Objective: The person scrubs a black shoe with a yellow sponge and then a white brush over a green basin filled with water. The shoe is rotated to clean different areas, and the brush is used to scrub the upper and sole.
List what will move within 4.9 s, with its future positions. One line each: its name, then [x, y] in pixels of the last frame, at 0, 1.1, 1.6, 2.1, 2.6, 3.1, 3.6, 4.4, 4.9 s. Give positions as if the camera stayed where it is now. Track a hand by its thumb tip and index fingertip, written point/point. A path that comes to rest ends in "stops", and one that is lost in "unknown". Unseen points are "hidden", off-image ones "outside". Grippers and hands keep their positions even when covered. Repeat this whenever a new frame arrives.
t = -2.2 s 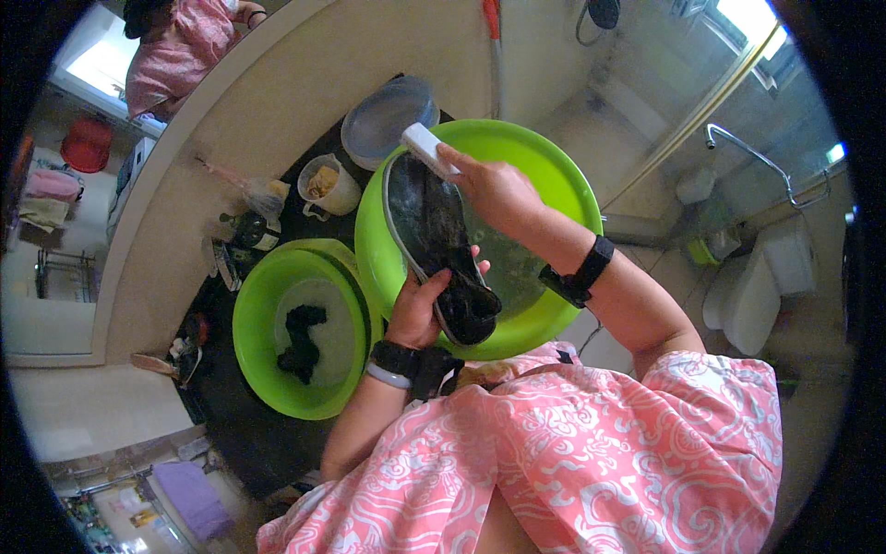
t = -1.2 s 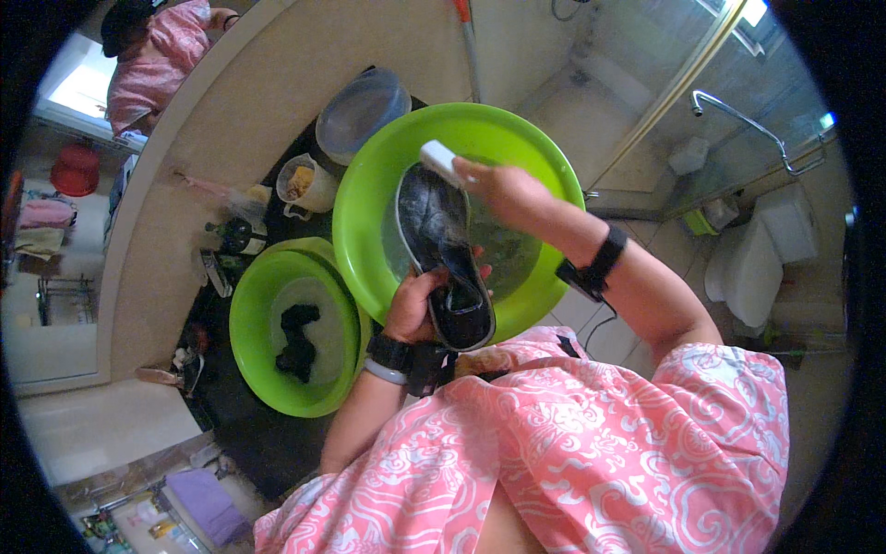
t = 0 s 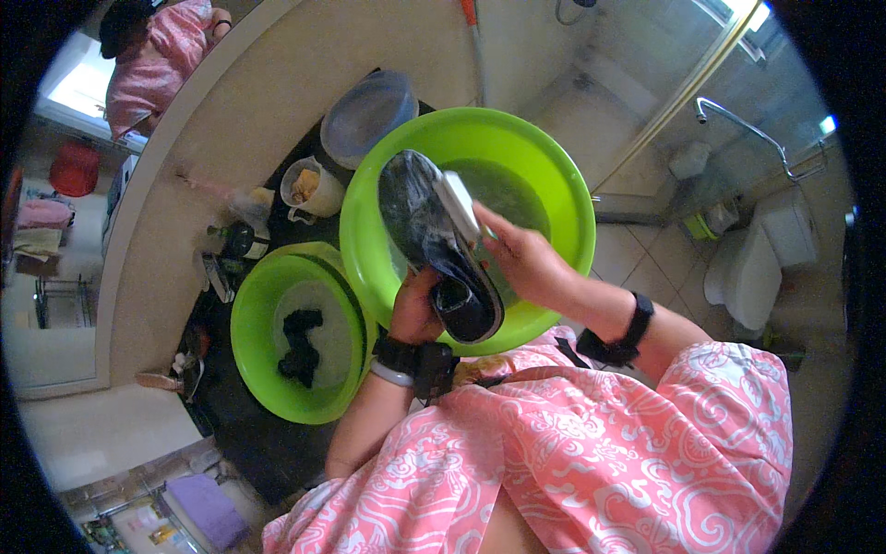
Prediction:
black slip-on shoe: [435, 244] [440, 225] [446, 182] [443, 217] [451, 220] [454, 220] [450, 228] [422, 196] [410, 194]
white scrub brush with green handle: [462, 211] [455, 127] [433, 198] [469, 128] [461, 125] [478, 128] [428, 177] [447, 235] [420, 234]
left hand: [436, 264]/[450, 244] [458, 262]/[457, 235] [441, 246]/[427, 220] [434, 256]/[425, 230] [440, 248]/[427, 220] [443, 257]/[428, 230] [441, 255]/[425, 232] [417, 243]/[412, 210] [385, 229]/[384, 204]
right hand: [482, 241]/[470, 206] [480, 152]/[466, 147] [497, 229]/[451, 201] [502, 174]/[482, 134] [496, 173]/[475, 130] [498, 154]/[483, 124] [476, 216]/[451, 182] [490, 272]/[470, 230] [465, 278]/[444, 232]

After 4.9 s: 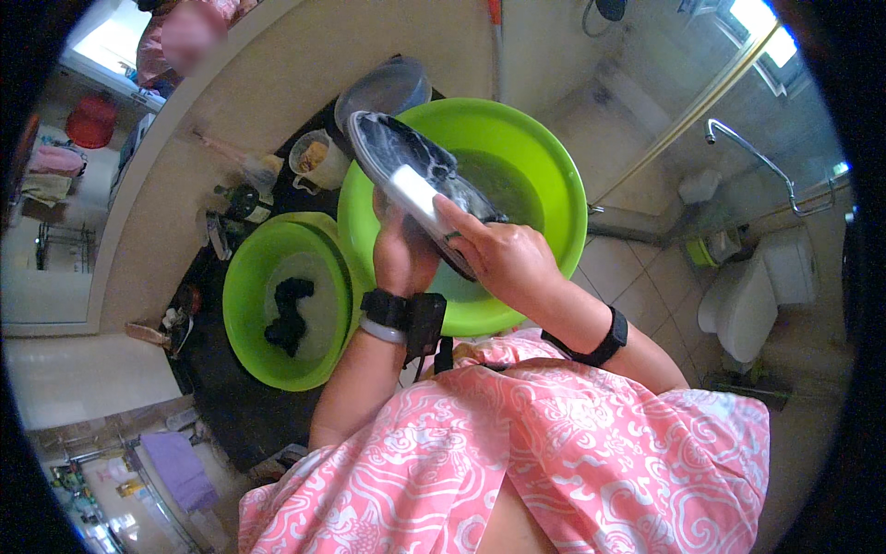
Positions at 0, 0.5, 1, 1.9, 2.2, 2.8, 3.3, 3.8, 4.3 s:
black slip-on shoe: [421, 169] [390, 167] [389, 164] [360, 171] [388, 183] [429, 187] [419, 193] [426, 188] [444, 202]
white scrub brush with green handle: [425, 202] [431, 212] [454, 226] [470, 221] [464, 187] [500, 157] [453, 194] [460, 216] hidden
left hand: [392, 198]/[395, 177] [391, 189]/[364, 173] [373, 183]/[356, 166] [373, 187]/[389, 174] [401, 195]/[414, 180] [442, 222]/[440, 198] [414, 199]/[441, 195] [397, 198]/[431, 191] [419, 203]/[454, 200]
right hand: [463, 252]/[448, 203] [477, 267]/[457, 225] [496, 276]/[474, 229] [495, 253]/[486, 213] [490, 229]/[475, 197] [527, 205]/[513, 170] [497, 237]/[476, 204] [500, 262]/[481, 228] [467, 212]/[462, 209]

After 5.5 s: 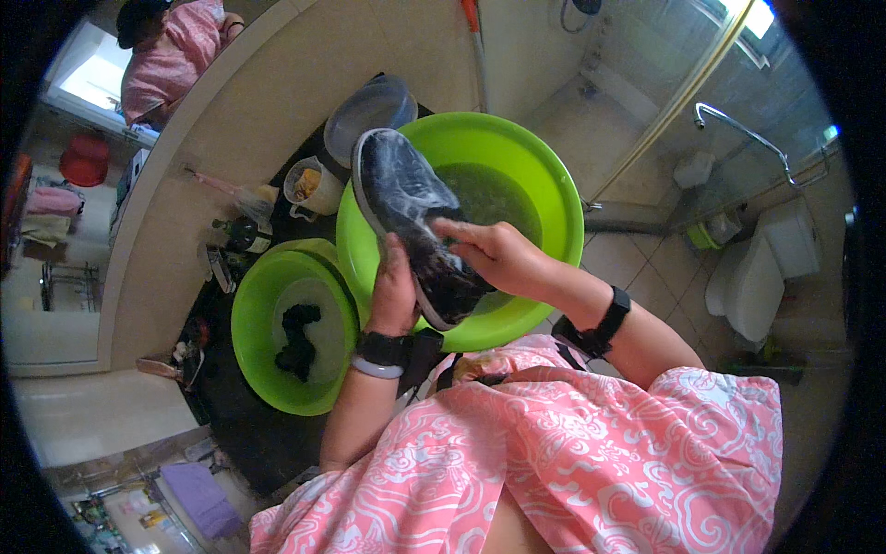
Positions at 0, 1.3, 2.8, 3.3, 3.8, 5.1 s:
black slip-on shoe: [418, 224] [427, 227] [391, 208] [396, 214] [404, 208] [408, 221]
left hand: [391, 237]/[425, 233] [406, 240]/[425, 235] [368, 229]/[394, 220] [385, 230]/[404, 214] [397, 232]/[394, 211] [377, 229]/[422, 215]
right hand: [450, 246]/[436, 229] [447, 224]/[444, 224] [459, 275]/[435, 243] [461, 256]/[440, 230] [460, 230]/[445, 204] [429, 223]/[423, 215]

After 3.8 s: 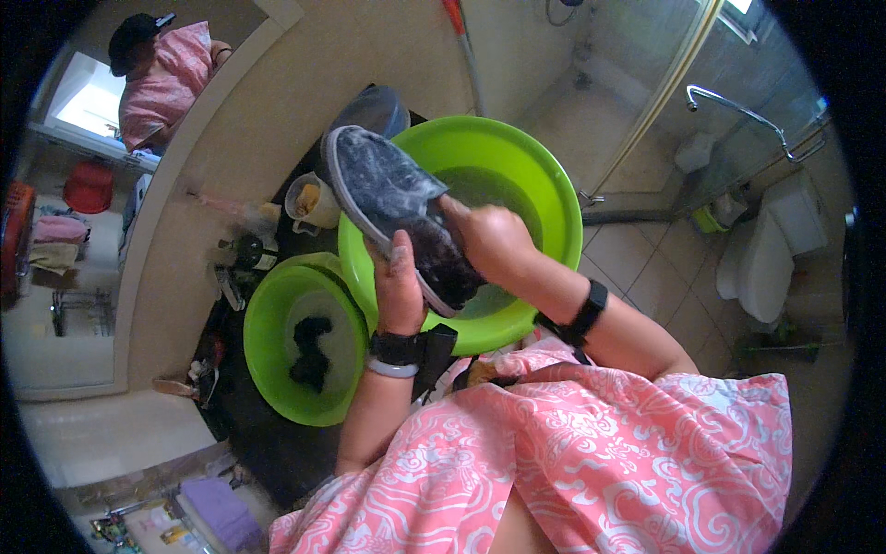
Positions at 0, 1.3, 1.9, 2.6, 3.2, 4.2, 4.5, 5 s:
black slip-on shoe: [403, 215] [407, 228] [408, 222] [408, 214] [414, 227] [381, 228] [396, 237] [398, 232]
left hand: [397, 239]/[394, 219] [377, 237]/[421, 220] [391, 233]/[419, 219] [398, 233]/[404, 218] [393, 238]/[416, 227] [381, 241]/[400, 226] [403, 248]/[416, 236] [393, 240]/[411, 226]
right hand: [459, 232]/[443, 208] [428, 228]/[421, 220] [422, 211]/[424, 211] [425, 203]/[425, 209] [445, 233]/[432, 218] [455, 244]/[428, 216] [466, 251]/[441, 230] [457, 232]/[443, 215]

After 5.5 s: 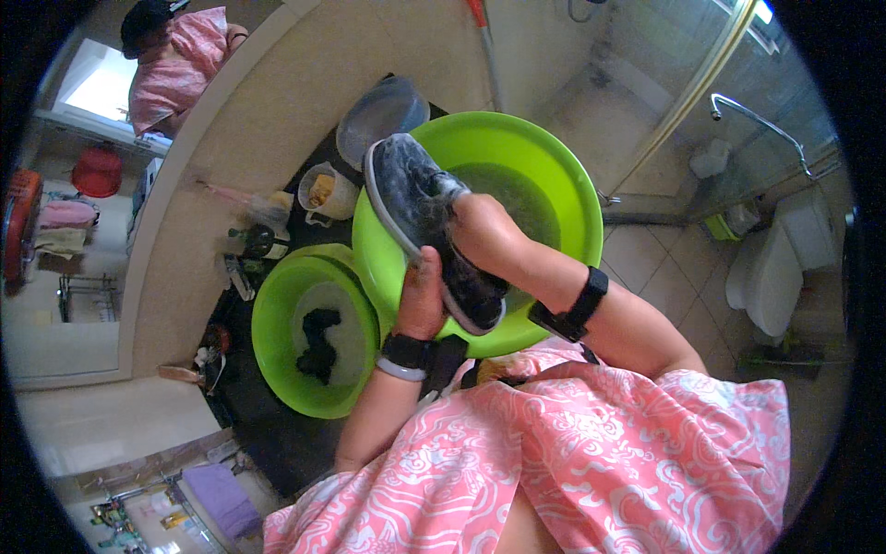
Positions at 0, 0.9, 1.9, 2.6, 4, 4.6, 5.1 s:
black slip-on shoe: [432, 230] [413, 216] [392, 203] [396, 193] [422, 232] [404, 215] [407, 223]
white scrub brush with green handle: hidden [429, 245] [456, 288] [459, 282] [427, 227] [440, 249] [430, 263]
left hand: [413, 241]/[441, 228] [389, 237]/[422, 228] [358, 239]/[387, 220] [366, 236]/[377, 222] [382, 228]/[420, 211] [367, 237]/[402, 224] [372, 250]/[412, 234]
right hand: [452, 227]/[437, 211] [442, 259]/[430, 251] [493, 307]/[467, 281] [503, 293]/[468, 274] [479, 257]/[450, 237] [472, 266]/[443, 247] [467, 278]/[446, 266]

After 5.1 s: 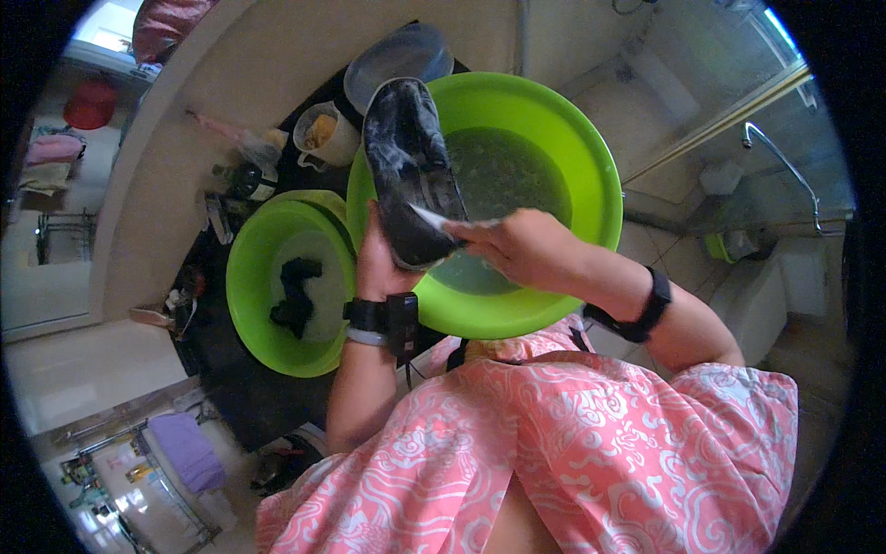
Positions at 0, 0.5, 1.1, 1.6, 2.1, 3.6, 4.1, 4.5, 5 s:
black slip-on shoe: [413, 175] [417, 170] [412, 170] [433, 148] [401, 170] [436, 212] [449, 227] [445, 232] [442, 225]
white scrub brush with green handle: [435, 222] [438, 217] [480, 210] [422, 131] [404, 176] [451, 186] [440, 171] [425, 170] [407, 205]
left hand: [370, 198]/[415, 187] [376, 199]/[426, 188] [352, 191]/[421, 176] [388, 142]/[403, 109] [296, 145]/[369, 106] [350, 154]/[403, 135] [354, 169]/[406, 152] [355, 180]/[417, 155] [346, 191]/[410, 158]
right hand: [474, 245]/[452, 227] [473, 244]/[447, 224] [490, 226]/[463, 189] [471, 168]/[441, 124] [460, 218]/[425, 178] [474, 200]/[456, 188] [477, 206]/[455, 193] [451, 199]/[429, 186] [431, 233]/[417, 216]

